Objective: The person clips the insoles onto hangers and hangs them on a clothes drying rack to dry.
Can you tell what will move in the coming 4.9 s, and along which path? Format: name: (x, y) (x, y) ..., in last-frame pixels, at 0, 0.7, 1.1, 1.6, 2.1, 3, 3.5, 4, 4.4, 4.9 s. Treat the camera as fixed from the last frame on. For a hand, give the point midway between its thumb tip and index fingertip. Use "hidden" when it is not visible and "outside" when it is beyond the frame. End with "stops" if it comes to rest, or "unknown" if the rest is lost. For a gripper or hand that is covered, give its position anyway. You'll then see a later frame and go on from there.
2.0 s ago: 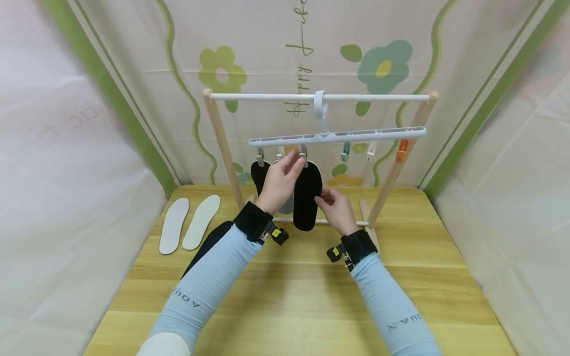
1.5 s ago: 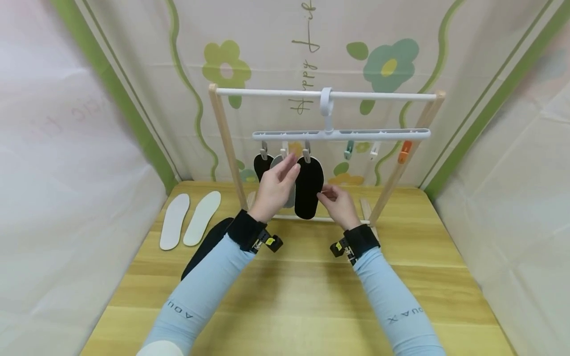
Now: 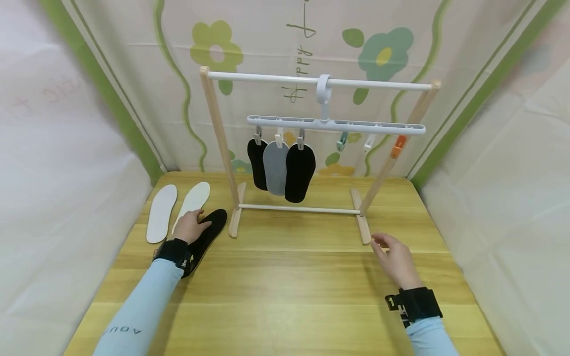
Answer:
black insole: (206, 239) (203, 245) (202, 246) (232, 227) (281, 210) (314, 196) (316, 192) (320, 187) (319, 185) (320, 180)
left hand: (204, 217) (204, 221) (204, 222) (229, 208) (273, 196) (310, 176) (311, 171) (314, 167) (314, 165) (309, 164)
right hand: (374, 241) (375, 222) (362, 188) (347, 152) (345, 138) (338, 135) stops

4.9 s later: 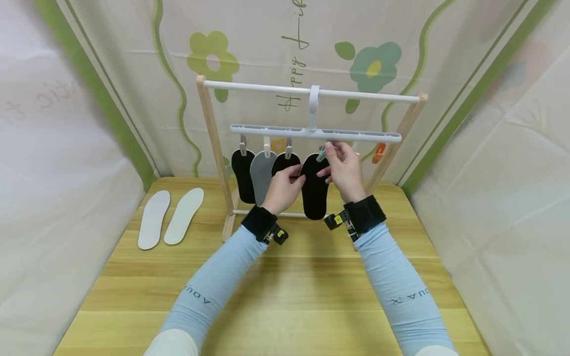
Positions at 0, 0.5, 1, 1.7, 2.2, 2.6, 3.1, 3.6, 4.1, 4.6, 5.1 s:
cream textured insole: (183, 216) (183, 216) (183, 216) (183, 216) (183, 216) (183, 216) (198, 199) (194, 206) (200, 204) (244, 223) (287, 226)
left hand: (304, 170) (303, 172) (294, 178) (233, 198) (186, 201) (181, 200) (188, 202) (181, 201) (183, 196) (230, 216) (279, 219)
right hand: (328, 141) (329, 142) (329, 151) (347, 201) (361, 230) (369, 237) (382, 236) (379, 207) (364, 172) (359, 148) (354, 143)

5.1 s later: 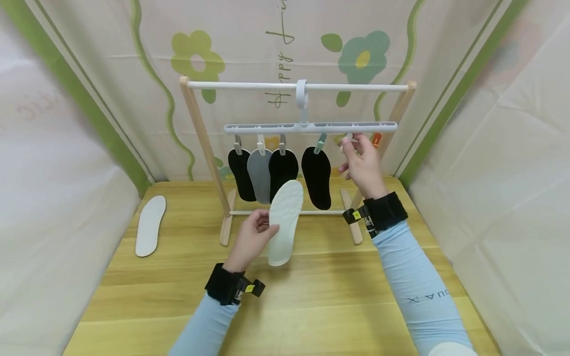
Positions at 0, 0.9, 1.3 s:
cream textured insole: (284, 222) (327, 203) (326, 199)
left hand: (276, 221) (319, 203) (319, 199)

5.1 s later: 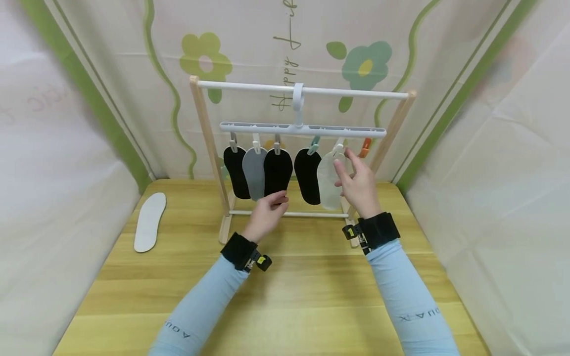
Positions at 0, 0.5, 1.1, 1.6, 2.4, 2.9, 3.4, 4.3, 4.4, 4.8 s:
white smooth insole: (150, 222) (150, 222) (150, 222) (150, 222) (150, 222) (150, 222) (170, 206) stops
left hand: (286, 198) (223, 197) (166, 206) (146, 211) (142, 213) (143, 219) (142, 220) (139, 224) stops
right hand: (342, 153) (356, 176) (366, 195) (371, 201) (379, 212) (383, 218) (385, 224) (386, 229) stops

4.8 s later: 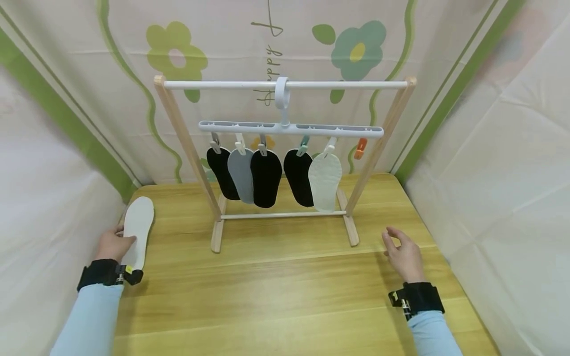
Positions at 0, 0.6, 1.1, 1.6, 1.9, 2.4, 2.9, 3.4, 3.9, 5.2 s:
white smooth insole: (137, 231) (140, 236) (174, 254) (211, 255) (227, 256) (247, 251) (267, 248) (287, 243) (298, 243) (315, 234)
left hand: (123, 235) (128, 233) (158, 239) (189, 243) (200, 248) (219, 249) (239, 248) (259, 243) (273, 243) (293, 235)
right hand: (389, 231) (392, 233) (391, 235) (391, 238) (389, 241) (386, 244) (387, 245) (389, 245) (390, 242) (389, 217)

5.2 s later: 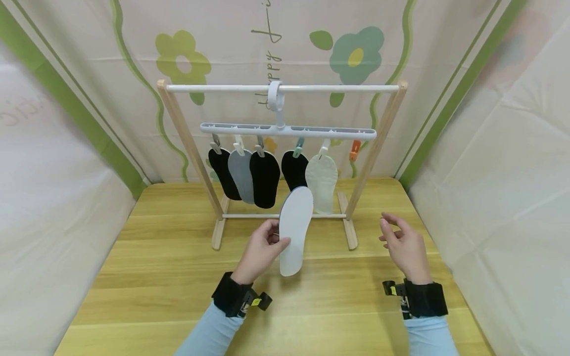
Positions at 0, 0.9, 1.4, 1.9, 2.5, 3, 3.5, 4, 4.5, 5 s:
white smooth insole: (295, 230) (307, 225) (316, 218) (322, 214) (325, 210) (327, 207) (332, 204) (333, 205) stops
left hand: (288, 234) (300, 228) (309, 222) (315, 218) (320, 213) (321, 210) (326, 209) stops
right hand: (384, 220) (385, 194) (387, 176) (383, 162) (368, 154) (355, 152) (353, 153) (351, 151) stops

